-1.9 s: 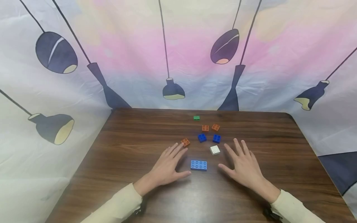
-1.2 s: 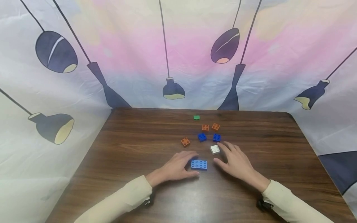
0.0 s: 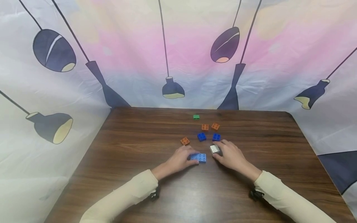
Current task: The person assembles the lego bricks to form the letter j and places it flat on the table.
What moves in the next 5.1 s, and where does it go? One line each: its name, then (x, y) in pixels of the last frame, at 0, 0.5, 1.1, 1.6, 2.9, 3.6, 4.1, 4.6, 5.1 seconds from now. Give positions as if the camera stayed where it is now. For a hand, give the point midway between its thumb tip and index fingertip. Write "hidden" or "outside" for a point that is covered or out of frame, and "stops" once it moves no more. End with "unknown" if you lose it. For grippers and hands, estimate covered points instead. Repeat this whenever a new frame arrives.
white square lego brick: (215, 149) (215, 149) (214, 150) (212, 150) (207, 151) stops
left hand: (195, 159) (195, 155) (196, 154) (195, 154) (195, 154) (196, 154) (196, 154) (195, 154) (189, 143)
right hand: (209, 149) (209, 149) (209, 150) (207, 151) (201, 153) stops

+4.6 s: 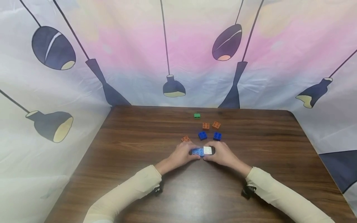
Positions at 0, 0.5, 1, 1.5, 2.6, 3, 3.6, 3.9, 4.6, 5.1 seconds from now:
orange square lego brick: (186, 139) (186, 139) (186, 139) (186, 140) (189, 142) (189, 145) (192, 150) stops
left hand: (196, 153) (190, 142) (185, 140) (183, 141) (186, 143) (188, 147) (189, 151) stops

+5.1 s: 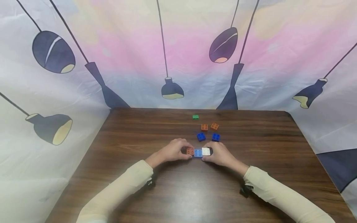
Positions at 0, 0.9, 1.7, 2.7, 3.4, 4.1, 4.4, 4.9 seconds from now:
dark blue square lego brick: (216, 138) (216, 138) (216, 138) (216, 137) (216, 137) (216, 137) (214, 138) (211, 143)
left hand: (188, 153) (196, 154) (200, 154) stops
right hand: (198, 155) (204, 153) (213, 138) (212, 136) (211, 137) (210, 138) (209, 139) (205, 144)

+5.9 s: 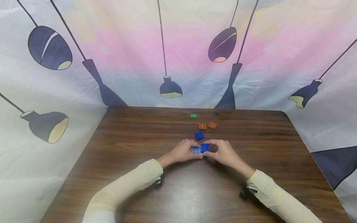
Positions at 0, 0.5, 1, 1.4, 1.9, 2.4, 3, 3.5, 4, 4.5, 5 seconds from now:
right hand: (199, 149) (199, 150) (199, 150) (199, 150) (199, 150) (199, 148) (204, 135) (207, 127) stops

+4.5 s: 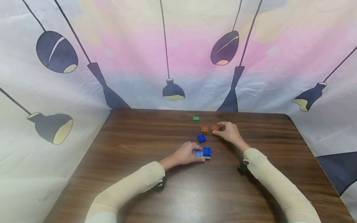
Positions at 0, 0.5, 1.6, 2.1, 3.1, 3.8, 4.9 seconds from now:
orange square lego brick: (215, 128) (215, 128) (216, 130) (214, 132) (208, 145) (207, 147) (207, 148)
right hand: (211, 128) (211, 129) (212, 130) (209, 134) (203, 146) (202, 149) (202, 149)

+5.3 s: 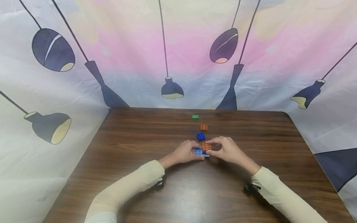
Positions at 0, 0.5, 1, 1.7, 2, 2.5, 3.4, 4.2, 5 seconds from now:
dark blue square lego brick: (201, 137) (201, 137) (201, 137) (201, 137) (201, 137) (201, 137) (201, 136) (204, 134) (207, 131)
right hand: (202, 148) (202, 149) (201, 149) (206, 142) (207, 136) (201, 134) (196, 136) (200, 135) (202, 132)

